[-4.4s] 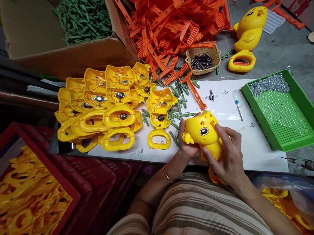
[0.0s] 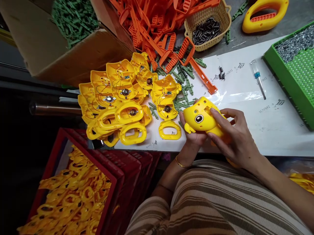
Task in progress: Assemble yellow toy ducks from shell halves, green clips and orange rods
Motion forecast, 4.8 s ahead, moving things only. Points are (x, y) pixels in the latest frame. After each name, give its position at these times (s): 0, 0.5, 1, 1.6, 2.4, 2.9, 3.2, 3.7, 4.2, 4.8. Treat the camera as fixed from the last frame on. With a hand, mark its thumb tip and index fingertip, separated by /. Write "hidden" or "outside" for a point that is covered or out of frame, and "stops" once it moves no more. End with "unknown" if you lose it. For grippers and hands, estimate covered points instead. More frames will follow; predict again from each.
yellow toy duck with ring handle: (210, 123) (210, 123) (210, 123) (210, 121) (212, 121) (213, 119) (214, 119) (222, 125) (224, 129) (226, 129)
small screwdriver with clear and blue handle: (258, 78) (258, 78) (258, 78) (258, 78) (258, 78) (258, 78) (258, 78) (258, 78) (257, 75) (309, 82)
left hand: (180, 112)/(194, 103) (180, 110)/(194, 101) (180, 109)/(198, 98) (181, 109)/(197, 99) (186, 107)/(197, 97) (180, 108)/(196, 99) (200, 112)/(199, 99) (214, 122)/(206, 99) (210, 116)/(213, 100) (215, 115)/(217, 101)
right hand: (211, 134)/(211, 109) (210, 134)/(212, 109) (208, 134)/(210, 110) (210, 134)/(214, 107) (213, 133)/(217, 107) (210, 132)/(214, 107) (211, 130)/(213, 109) (222, 140)/(231, 119) (252, 91)/(256, 76) (276, 90)/(267, 88)

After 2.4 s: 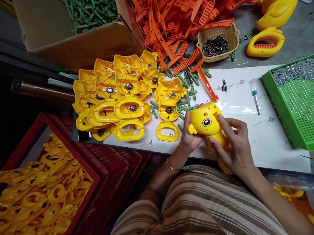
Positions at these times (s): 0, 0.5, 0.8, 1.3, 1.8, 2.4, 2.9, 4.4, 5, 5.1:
yellow toy duck with ring handle: (212, 129) (214, 127) (214, 126) (222, 133) (222, 137) (224, 138) stops
small screwdriver with clear and blue handle: (255, 95) (255, 95) (255, 95) (255, 95) (255, 94) (299, 106) (269, 121) (266, 112) (252, 106) (252, 106)
left hand: (189, 111)/(200, 104) (184, 112)/(199, 106) (203, 119)/(202, 106) (217, 129)/(208, 107) (212, 124)/(214, 109) (216, 123)/(217, 110) (217, 123)/(218, 111) (215, 128)/(217, 112) (219, 128)/(214, 112) (219, 128)/(213, 112)
right hand: (211, 140)/(219, 116) (209, 139)/(217, 116) (210, 137)/(215, 117) (220, 147)/(232, 128) (249, 106)/(253, 94) (273, 109)/(265, 106) (248, 125)/(243, 122) (257, 113)/(253, 107) (249, 129)/(257, 112) (257, 118)/(256, 107)

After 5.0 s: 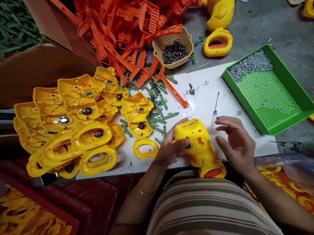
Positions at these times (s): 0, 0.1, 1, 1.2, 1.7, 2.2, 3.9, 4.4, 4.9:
yellow toy duck with ring handle: (199, 148) (199, 148) (199, 147) (199, 147) (199, 148) (204, 151) (217, 159) (211, 147) (203, 145)
small screwdriver with clear and blue handle: (215, 110) (215, 110) (244, 138) (230, 144) (233, 145) (205, 110) stops
left hand: (188, 140)/(187, 119) (188, 140)/(186, 119) (188, 134)/(188, 118) (188, 134)/(189, 118) (188, 135)/(189, 120) (201, 149)/(193, 119) (209, 155)/(197, 153) (214, 157)/(205, 141) (214, 156)/(206, 146)
right hand: (217, 134)/(219, 117) (224, 119)/(219, 110) (224, 136)/(227, 131) (215, 141)/(213, 139) (221, 144)/(212, 143) (224, 120)/(216, 106) (237, 129)/(205, 125) (232, 121)/(199, 117) (221, 119)/(198, 117)

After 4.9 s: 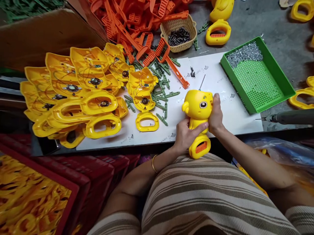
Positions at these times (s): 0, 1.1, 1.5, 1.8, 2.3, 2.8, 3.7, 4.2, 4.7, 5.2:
yellow toy duck with ring handle: (199, 119) (205, 118) (199, 121) (197, 121) (188, 123) (189, 113) (197, 95) (195, 96) (196, 99) (198, 109)
left hand: (207, 124)/(201, 121) (212, 133)/(203, 122) (212, 135)/(206, 123) (208, 132)/(203, 120) (179, 119)/(191, 117) (189, 112)/(189, 106) (194, 92)/(202, 95) (190, 93)/(206, 102) (188, 95)/(204, 98) (205, 116)/(205, 115)
right hand: (215, 93)/(196, 97) (220, 108)/(203, 105) unknown

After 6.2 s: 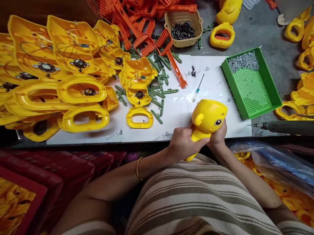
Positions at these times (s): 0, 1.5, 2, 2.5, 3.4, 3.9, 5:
yellow toy duck with ring handle: (205, 125) (201, 127) (194, 127) (186, 120) (183, 114) (206, 120) (217, 132)
left hand: (211, 136)/(203, 133) (208, 137)/(198, 130) (198, 144)/(195, 133) (188, 136)/(188, 121) (186, 125)/(185, 115) (198, 120)/(194, 99) (214, 160)/(215, 110)

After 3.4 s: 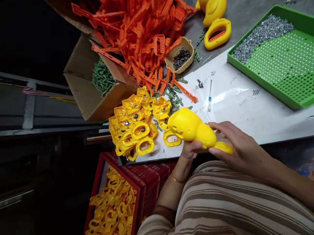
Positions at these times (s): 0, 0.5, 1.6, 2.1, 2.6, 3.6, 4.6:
yellow toy duck with ring handle: (197, 131) (216, 134) (216, 152) (226, 130) (204, 116) (213, 121) (208, 123)
left hand: (199, 142)/(205, 127) (203, 138)/(202, 114) (222, 180)/(210, 130) (225, 152)/(218, 133) (211, 123)/(217, 120) (205, 123)/(204, 107) (199, 115)/(201, 108)
right hand: (210, 147)/(208, 124) (219, 141)/(216, 105) (235, 139)/(211, 121) (243, 69)/(208, 94) unknown

